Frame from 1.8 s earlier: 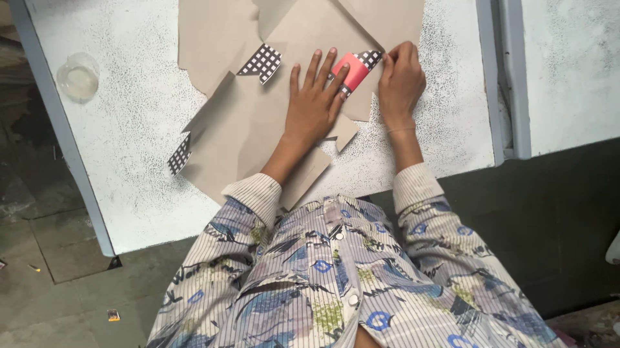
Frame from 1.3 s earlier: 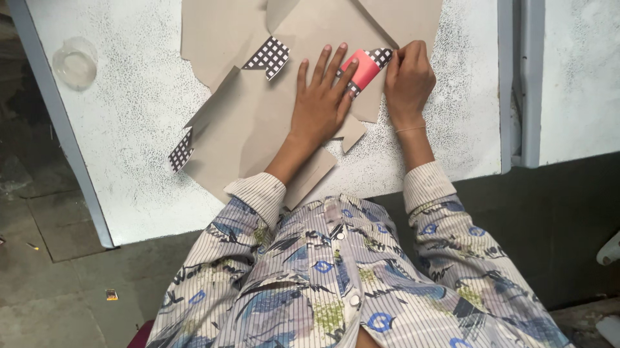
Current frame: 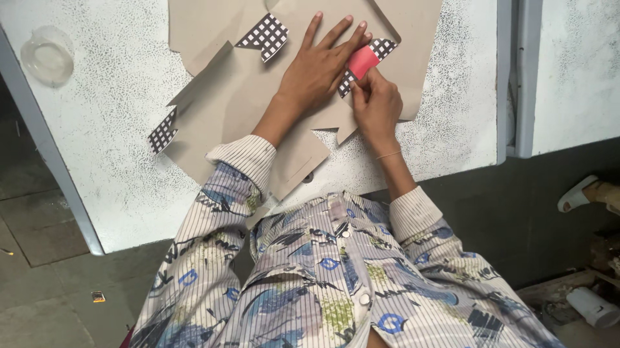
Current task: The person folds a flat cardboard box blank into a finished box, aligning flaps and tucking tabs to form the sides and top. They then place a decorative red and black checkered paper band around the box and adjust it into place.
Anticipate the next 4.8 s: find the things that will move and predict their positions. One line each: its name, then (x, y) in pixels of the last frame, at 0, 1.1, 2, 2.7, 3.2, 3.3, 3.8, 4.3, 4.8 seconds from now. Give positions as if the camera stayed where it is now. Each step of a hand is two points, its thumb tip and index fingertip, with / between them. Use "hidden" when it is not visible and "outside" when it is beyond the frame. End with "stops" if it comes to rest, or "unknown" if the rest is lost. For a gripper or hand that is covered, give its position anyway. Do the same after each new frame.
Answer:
red and checkered cardboard box blank: (281, 92) (301, 93) (299, 99) (296, 93) (294, 91) (291, 90) (291, 89) (290, 95) (291, 99)
left hand: (349, 71)/(366, 30) (342, 24)/outside (330, 52)/(344, 21) (320, 36)/(324, 3) (317, 20)/outside (320, 35)/outside (333, 81)/(331, 46) (334, 101)/(337, 68) (324, 96)/(335, 68)
right hand: (354, 81)/(364, 88) (341, 98)/(354, 60) (350, 58)/(354, 61) (340, 106)/(358, 87) (325, 114)/(324, 97) (323, 119)/(321, 100) (342, 76)/(346, 79) (339, 74)/(348, 76) (341, 110)/(345, 111)

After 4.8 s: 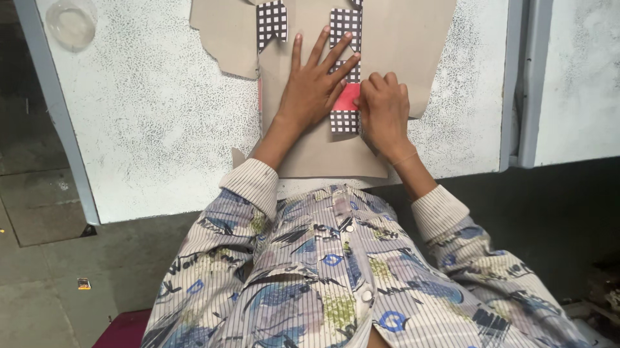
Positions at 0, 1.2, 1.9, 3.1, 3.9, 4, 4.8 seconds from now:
red and checkered cardboard box blank: (312, 82) (304, 74) (308, 66) (308, 75) (297, 78) (297, 78) (308, 75)
left hand: (344, 83)/(357, 55) (351, 104)/(362, 76) (359, 117)/(366, 74) (349, 108)/(365, 74) (287, 148)/(254, 132) (277, 151)/(228, 128) (294, 161)/(301, 114)
right hand: (360, 98)/(363, 99) (353, 150)/(374, 124) (368, 141)/(358, 126) (360, 108)/(367, 110) (355, 150)/(369, 134) (348, 156)/(364, 130) (319, 138)/(318, 93)

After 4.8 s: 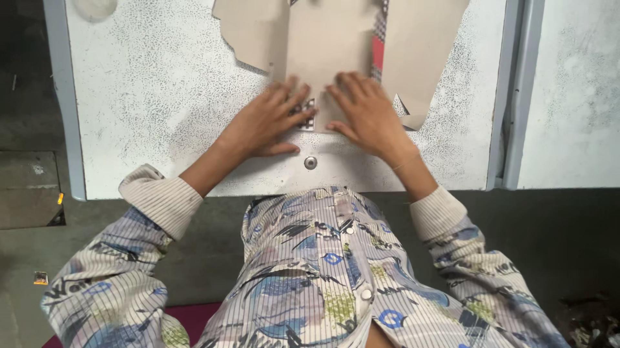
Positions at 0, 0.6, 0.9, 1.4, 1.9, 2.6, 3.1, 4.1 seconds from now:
left hand: (298, 148)/(312, 103) (301, 106)/(290, 92) (313, 73)/(295, 69) (296, 99)/(304, 83) (291, 90)/(306, 76) (287, 97)/(304, 74) (289, 95)/(306, 74) (299, 56)/(293, 38)
right hand: (328, 128)/(333, 85) (367, 115)/(366, 96) (375, 87)/(382, 73) (361, 91)/(359, 82) (293, 103)/(305, 105) (309, 104)/(323, 103) (376, 105)/(391, 110) (374, 35)/(382, 4)

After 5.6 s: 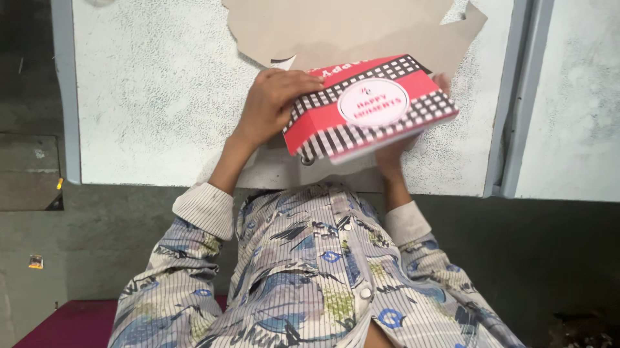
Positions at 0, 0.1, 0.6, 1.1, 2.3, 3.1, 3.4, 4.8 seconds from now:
red and checkered cardboard box blank: (366, 106) (360, 114) (336, 131) (340, 123) (333, 140) (330, 135) (332, 133) (341, 135)
left hand: (300, 94)/(320, 85) (300, 107)/(318, 94) (288, 125)/(312, 110) (294, 128)/(304, 102) (274, 130)/(303, 111) (320, 119)/(316, 80) (320, 121)/(314, 80) (328, 122)/(293, 73)
right hand: (372, 102)/(420, 77) (376, 92)/(420, 64) (394, 93)/(394, 93) (388, 120)/(400, 99) (392, 143)/(373, 125) (330, 123)/(349, 82) (334, 122)/(350, 81) (401, 99)/(383, 80)

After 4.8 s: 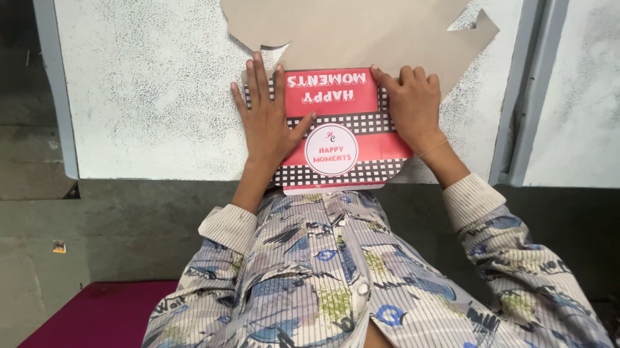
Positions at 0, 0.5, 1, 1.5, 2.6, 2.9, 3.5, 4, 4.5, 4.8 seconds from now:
red and checkered cardboard box blank: (329, 128) (333, 129) (334, 126) (337, 81) (333, 81) (340, 79) (332, 79) (340, 81) (324, 73) (360, 72)
left hand: (315, 113)/(275, 63) (321, 114)/(284, 65) (309, 110)/(292, 67) (255, 82)/(269, 62) (292, 104)/(280, 69) (290, 110)/(280, 72) (285, 111)/(273, 75) (292, 114)/(266, 77) (358, 157)/(365, 131) (357, 119)/(390, 68)
right hand: (393, 87)/(373, 67) (395, 94)/(413, 73) (393, 170)/(372, 144) (388, 58)/(401, 54) (287, 69)/(301, 73) (285, 66)/(296, 69) (357, 49)/(367, 51) (461, 49)/(462, 54) (350, 83)/(344, 71) (423, 49)/(421, 54)

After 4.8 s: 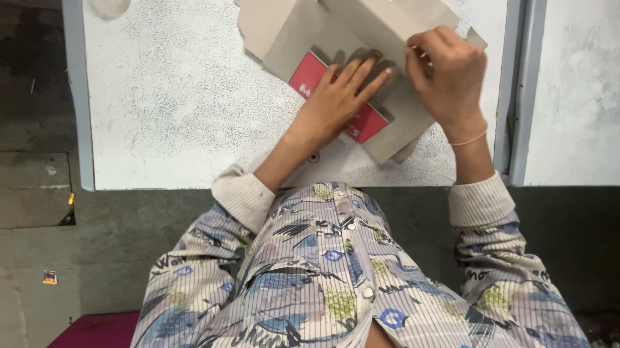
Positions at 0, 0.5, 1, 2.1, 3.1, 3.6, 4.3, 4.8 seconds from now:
red and checkered cardboard box blank: (356, 72) (338, 89) (340, 92) (340, 111) (328, 99) (332, 81) (328, 72) (331, 63)
left hand: (355, 119)/(385, 68) (267, 118)/(282, 104) (314, 41)/(309, 0) (339, 55)/(335, 48) (326, 179)/(328, 140) (316, 140)/(324, 132) (340, 132)/(339, 121) (309, 96)/(298, 62)
right hand: (415, 48)/(413, 53) (390, 83)/(401, 49) (363, 19)/(363, 11) (371, 45)/(357, 47) (371, 186)/(351, 159) (393, 130)/(388, 132) (362, 118)/(366, 118) (345, 132)/(335, 121)

